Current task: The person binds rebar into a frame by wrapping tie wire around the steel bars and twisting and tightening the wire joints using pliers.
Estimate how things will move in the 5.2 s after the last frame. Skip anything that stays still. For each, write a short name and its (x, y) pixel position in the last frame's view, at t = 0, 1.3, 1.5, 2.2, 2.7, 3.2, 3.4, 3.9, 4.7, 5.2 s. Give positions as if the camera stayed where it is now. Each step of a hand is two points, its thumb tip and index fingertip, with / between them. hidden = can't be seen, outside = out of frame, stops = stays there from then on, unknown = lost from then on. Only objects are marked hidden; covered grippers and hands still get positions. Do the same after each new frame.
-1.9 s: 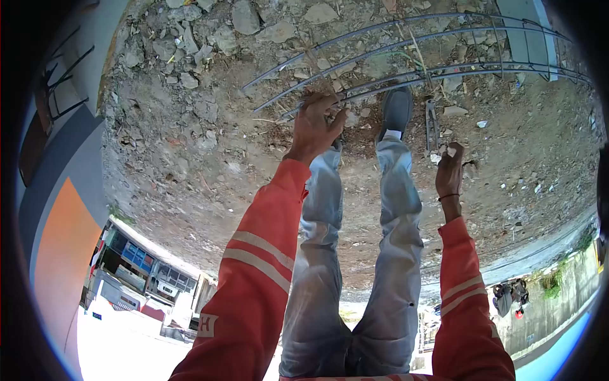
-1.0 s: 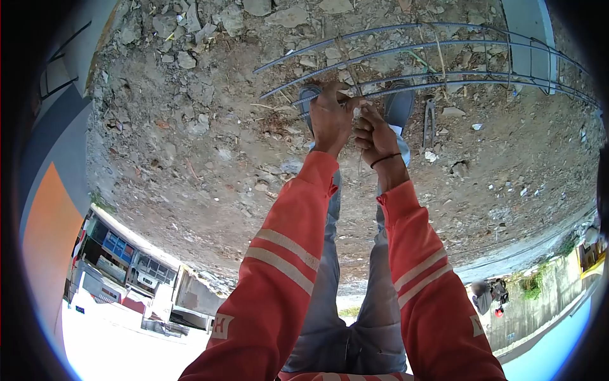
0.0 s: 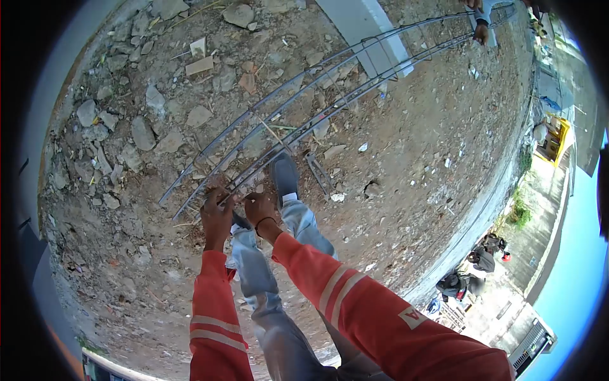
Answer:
steel pincer pliers: (317, 170) (317, 170) (313, 164) (335, 199) (391, 279) (439, 264) (453, 259) (482, 246) (529, 164) (538, 137)
left hand: (232, 197)/(222, 189) (251, 240)/(243, 230) (261, 252)/(254, 245) (200, 193)/(197, 181) (311, 305)/(303, 292) (362, 363)/(355, 351) (433, 325)/(427, 315) (528, 185)/(524, 177) (547, 96)/(545, 93) (534, 85)/(531, 82)
right hand: (246, 199)/(245, 200) (327, 175)/(335, 172) (312, 169)/(320, 159) (329, 198)/(332, 192) (391, 287)/(394, 278) (394, 326)/(393, 321) (404, 314)/(401, 312) (488, 237)/(482, 241) (524, 171)/(519, 176) (540, 134)/(536, 135)

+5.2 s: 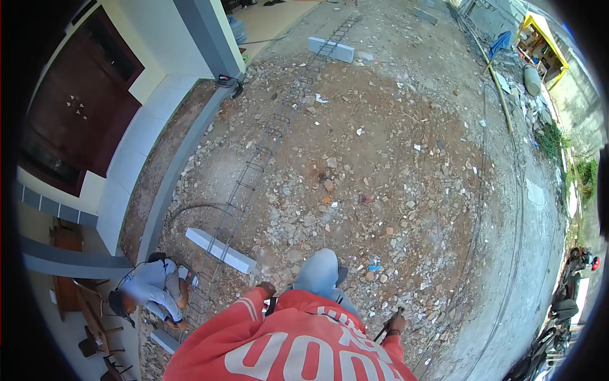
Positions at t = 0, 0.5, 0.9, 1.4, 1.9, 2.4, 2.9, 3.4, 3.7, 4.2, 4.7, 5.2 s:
steel pincer pliers: (391, 321) (423, 218) (416, 115) (396, 37) (349, 43) (347, 69) (349, 63) stops
left hand: (274, 293)/(271, 291) (314, 167)/(312, 167) (367, 41)/(366, 40) (324, 97)/(324, 99) (330, 43)/(329, 44) (331, 53)/(328, 53) (335, 50)/(331, 54) stops
right hand: (396, 311)/(396, 313) (420, 214)/(421, 221) (414, 131)/(416, 141) (394, 36)/(394, 38) (350, 42)/(349, 43) (350, 67)/(347, 68) (343, 50)/(343, 52) (328, 50)/(328, 51) (330, 49)/(330, 50) (331, 49)/(332, 50) (332, 52)/(333, 54) (339, 45)/(340, 47)

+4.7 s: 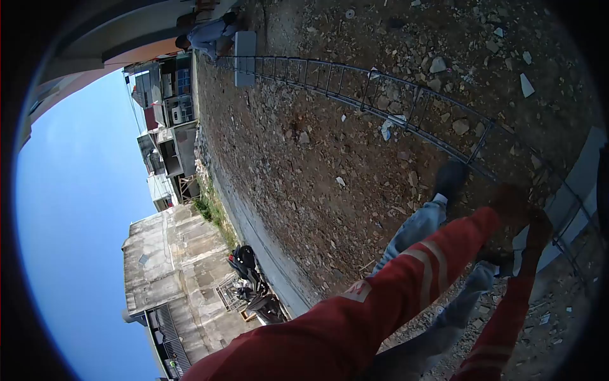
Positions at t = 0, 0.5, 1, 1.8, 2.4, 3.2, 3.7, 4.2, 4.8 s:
thin tie wire: (523, 213) (520, 214) (517, 215) (520, 215) (521, 219) (530, 212) (546, 252) (526, 217) (525, 215)
right hand: (533, 209)/(532, 208) (524, 249)/(518, 247) (507, 228)/(508, 221) (520, 215)/(516, 213) (524, 226)/(520, 224) (543, 201)/(549, 199) (523, 265)/(530, 258) (524, 227)/(533, 209) (523, 227)/(532, 203)

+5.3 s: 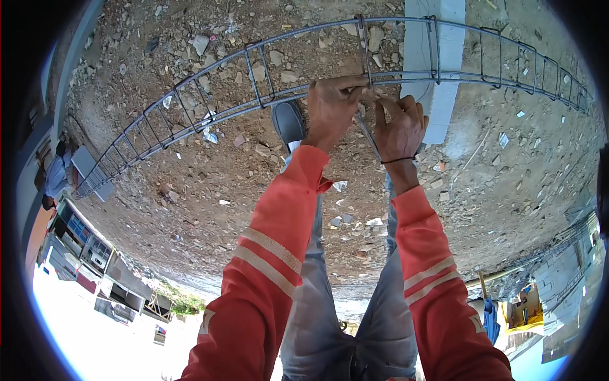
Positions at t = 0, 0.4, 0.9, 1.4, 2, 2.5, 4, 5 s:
steel pincer pliers: (365, 131) (365, 131) (365, 131) (365, 131) (371, 131) (518, 119) (393, 147) (384, 130)
thin tie wire: (375, 94) (365, 101) (386, 99) (380, 92) (373, 91) (377, 84) (374, 91) (368, 88)
left hand: (358, 87)/(359, 79) (367, 89)/(366, 85) (357, 95)/(370, 82) (372, 85)/(364, 72) (377, 79)/(366, 90) (377, 80)/(366, 89) (375, 80)/(361, 96) (371, 39)/(354, 42)
right hand: (379, 104)/(383, 99) (363, 126)/(363, 124) (409, 86)/(402, 89) (368, 133)/(359, 141) (364, 140)/(370, 141) (472, 122)/(487, 112) (374, 153)/(371, 146) (394, 166)/(395, 141)

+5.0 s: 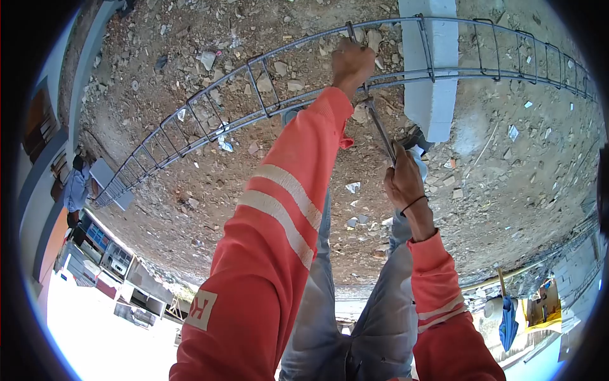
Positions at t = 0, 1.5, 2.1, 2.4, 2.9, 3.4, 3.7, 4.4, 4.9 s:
steel pincer pliers: (383, 133) (379, 122) (376, 137) (378, 129) (376, 122) (371, 119) (372, 121) (389, 127) (376, 142)
left hand: (365, 45)/(350, 48) (357, 52)/(342, 53) (363, 53)/(359, 56) (361, 66)/(351, 61) (359, 68)/(346, 60) (353, 63)/(349, 59) (367, 64)/(358, 68) (356, 87)/(350, 90) (354, 112)/(343, 98)
right hand: (396, 167)/(396, 142) (386, 141)/(394, 145) (378, 170)/(370, 172) (393, 163)/(397, 142) (380, 145)/(389, 138) (371, 130)/(380, 136) (369, 135)/(380, 143) (401, 150)/(413, 150) (381, 182)/(357, 181)

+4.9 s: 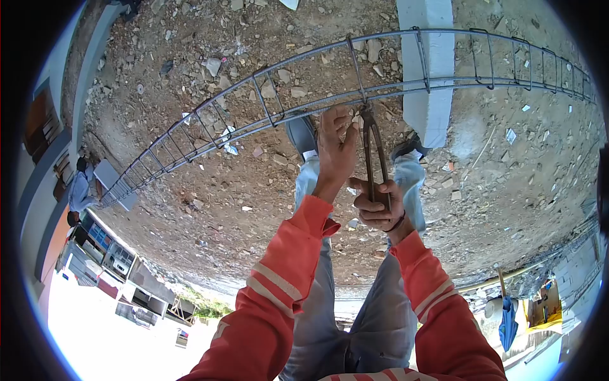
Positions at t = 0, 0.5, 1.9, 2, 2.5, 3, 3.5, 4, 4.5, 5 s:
steel pincer pliers: (374, 150) (374, 170) (436, 121) (437, 120) (441, 122) (441, 122) (441, 122) (441, 122) (441, 122) hidden
thin tie wire: (359, 109) (345, 134) (377, 155) (377, 151) (365, 198) (408, 240) (201, 209) (132, 197) (129, 178) (184, 230)
left hand: (354, 123)/(343, 109) (336, 136)/(330, 138) (375, 163)/(383, 160) (372, 158)/(382, 154) (355, 210)/(356, 205) (403, 254)/(402, 260) (180, 197)/(197, 176) (117, 178)/(125, 167) (109, 162)/(112, 160) (167, 233)/(175, 239)
right hand: (378, 187)/(356, 186) (380, 204)/(372, 181) (445, 145)/(454, 130) (449, 142)/(460, 127) (452, 178)/(408, 171) (465, 180)/(434, 195) (210, 220)/(213, 235) (141, 210)/(144, 216) (155, 197)/(149, 189) (222, 33)/(225, 45)

